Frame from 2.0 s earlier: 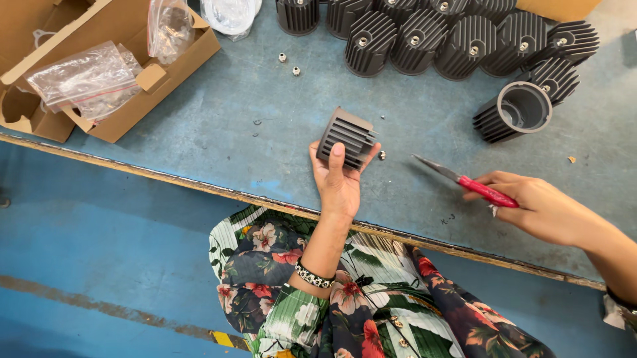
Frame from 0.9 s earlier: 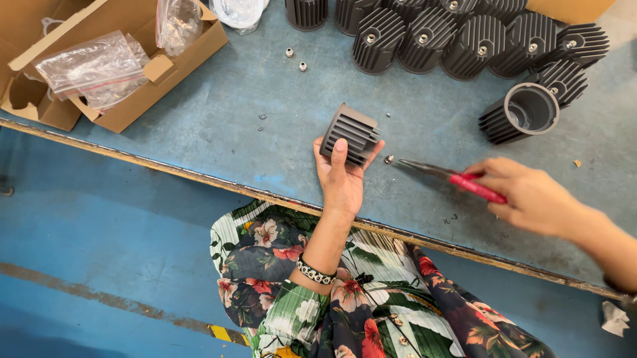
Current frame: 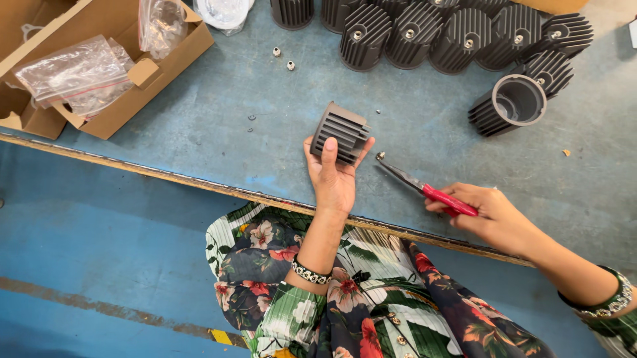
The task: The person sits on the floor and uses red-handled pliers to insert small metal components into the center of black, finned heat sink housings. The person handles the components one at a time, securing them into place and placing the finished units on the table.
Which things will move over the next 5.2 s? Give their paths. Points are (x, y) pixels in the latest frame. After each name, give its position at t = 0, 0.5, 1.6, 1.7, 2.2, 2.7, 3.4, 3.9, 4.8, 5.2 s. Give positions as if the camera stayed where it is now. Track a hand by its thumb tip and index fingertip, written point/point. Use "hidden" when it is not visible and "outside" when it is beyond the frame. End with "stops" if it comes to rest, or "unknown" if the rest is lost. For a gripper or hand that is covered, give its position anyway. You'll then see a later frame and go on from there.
red-handled pliers: (426, 190) (429, 190) (435, 186) (434, 185) (435, 183) (417, 186) (415, 183) (410, 192) stops
small silver metal fitting: (380, 155) (380, 155) (384, 155) (384, 155) (385, 156) (368, 148) (364, 151) stops
left hand: (329, 140)/(327, 134) (329, 140)/(327, 134) (330, 140)/(328, 135) (330, 141)/(328, 135) (332, 140)/(329, 133) (329, 139)/(335, 130) (336, 141)/(335, 135) (343, 141)/(336, 136) (336, 140)/(337, 132) (335, 140)/(335, 130)
right hand: (457, 223)/(432, 208) (457, 224)/(433, 208) (459, 214)/(441, 208) (458, 214)/(439, 207) (458, 211)/(441, 205) (444, 217)/(426, 206) (441, 211)/(432, 198) (437, 226)/(435, 227) (450, 223)/(413, 219) (441, 233)/(405, 214)

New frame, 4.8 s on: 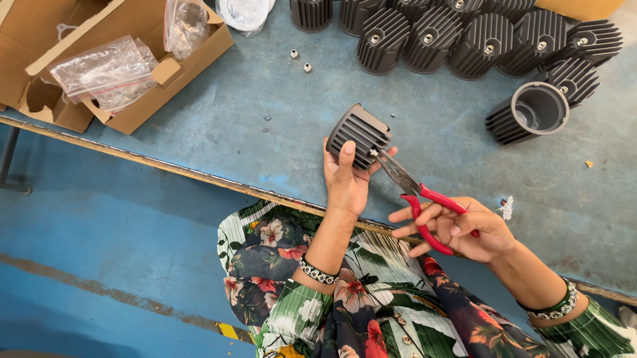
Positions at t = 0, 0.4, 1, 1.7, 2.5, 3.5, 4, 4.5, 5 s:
red-handled pliers: (416, 194) (420, 194) (429, 194) (424, 190) (424, 186) (432, 195) (430, 187) (423, 196) (426, 197)
right hand: (460, 230)/(422, 224) (451, 239)/(415, 219) (460, 236)/(436, 223) (457, 232)/(424, 204) (454, 233)/(424, 206) (478, 234)/(441, 218) (461, 223)/(442, 198) (451, 235)/(432, 215) (462, 242)/(435, 232)

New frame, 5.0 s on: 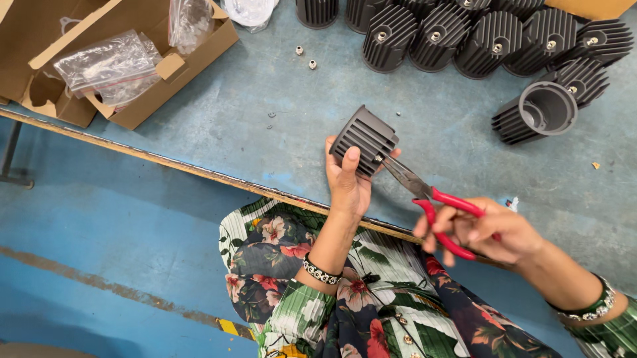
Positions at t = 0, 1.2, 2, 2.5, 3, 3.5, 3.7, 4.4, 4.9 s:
right hand: (463, 242)/(436, 232) (475, 236)/(449, 232) (460, 226)/(447, 210) (457, 229)/(440, 201) (465, 232)/(447, 225) (461, 229)/(446, 207) (465, 231)/(446, 214) (462, 220)/(451, 205) (465, 241)/(435, 231)

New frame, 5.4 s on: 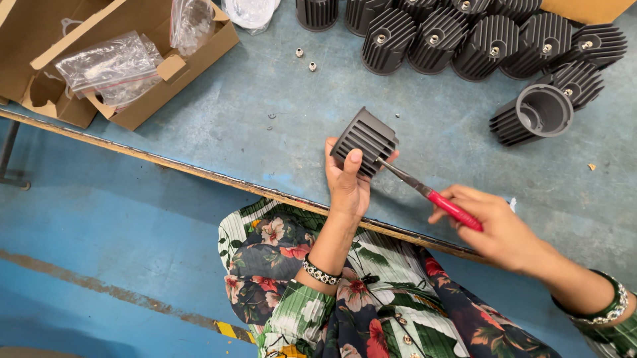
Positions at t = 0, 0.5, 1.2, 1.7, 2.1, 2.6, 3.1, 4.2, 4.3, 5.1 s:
red-handled pliers: (430, 194) (425, 197) (433, 195) (428, 196) (430, 184) (437, 176) (438, 182) (501, 156) (494, 162) (486, 164)
black finned heat sink housing: (364, 142) (361, 143) (366, 143) (367, 143) (362, 136) (364, 136) (367, 141) (347, 108) (340, 84) (350, 44)
small silver metal fitting: (380, 160) (376, 160) (382, 159) (379, 158) (374, 149) (380, 149) (384, 154) (348, 131) (337, 108) hidden
left hand: (353, 151)/(349, 145) (352, 151)/(346, 146) (360, 154)/(348, 147) (355, 152)/(355, 139) (348, 142)/(352, 128) (356, 144)/(351, 143) (363, 147)/(350, 146) (343, 113)/(341, 87) (347, 90)/(317, 52) (351, 55)/(336, 4)
right hand: (459, 232)/(437, 220) (456, 239)/(429, 221) (447, 217)/(442, 228) (443, 221)/(434, 234) (430, 218)/(442, 192) (447, 201)/(463, 178) (444, 205)/(446, 175) (490, 195)/(490, 190) (487, 195)/(486, 190) (480, 199)/(479, 195)

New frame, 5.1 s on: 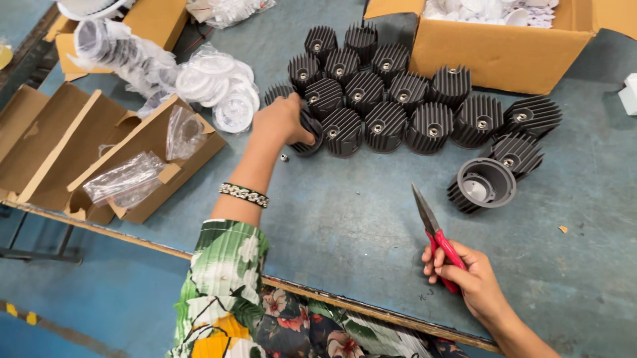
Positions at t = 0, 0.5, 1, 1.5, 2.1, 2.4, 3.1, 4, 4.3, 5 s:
red-handled pliers: (435, 235) (465, 231) (539, 239) (502, 229) (479, 237) (456, 229) (439, 234) stops
black finned heat sink housing: (482, 185) (482, 185) (475, 182) (354, 198) (348, 213) stops
small silver metal fitting: (272, 146) (272, 146) (272, 146) (272, 146) (272, 146) (298, 174) (377, 262) (381, 254) (382, 248) (374, 253)
left hand: (308, 142)/(292, 105) (332, 122)/(314, 84) (488, 210)/(477, 145) (362, 225)/(332, 174) (272, 159)/(275, 155) (275, 172)/(279, 165) (365, 270)/(367, 262) (368, 264)/(374, 254) stops
right hand: (440, 269)/(438, 264) (463, 274)/(462, 268) (499, 269)/(500, 253) (485, 269)/(477, 254) (467, 272)/(458, 264) (448, 254)/(461, 244) (376, 285)/(373, 274) (385, 264)/(383, 253) (384, 255)/(382, 247) (395, 264)/(396, 248)

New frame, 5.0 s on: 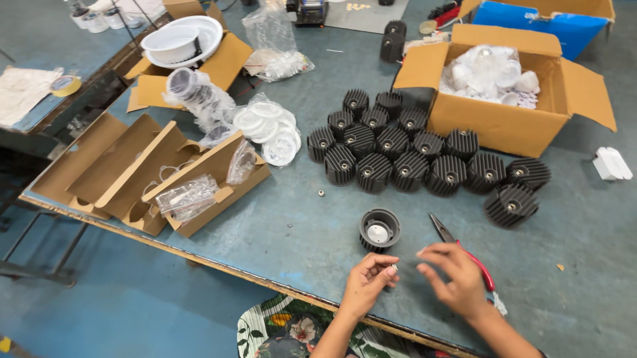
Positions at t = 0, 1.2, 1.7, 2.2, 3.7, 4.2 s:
red-handled pliers: (455, 248) (466, 247) (455, 245) (429, 256) (405, 289) (405, 291)
small silver metal fitting: (394, 267) (394, 279) (397, 285) (369, 252) (361, 254) (362, 255)
left hand: (392, 269)/(395, 261) (396, 282)/(397, 274) (401, 290)/(400, 281) (367, 257)/(370, 247) (358, 255)/(364, 249) (361, 257)/(367, 252)
right hand: (420, 269)/(422, 254) (484, 266)/(466, 277) (469, 266)/(457, 277) (434, 280)/(419, 279) (423, 315)/(409, 311) (414, 312)/(406, 311)

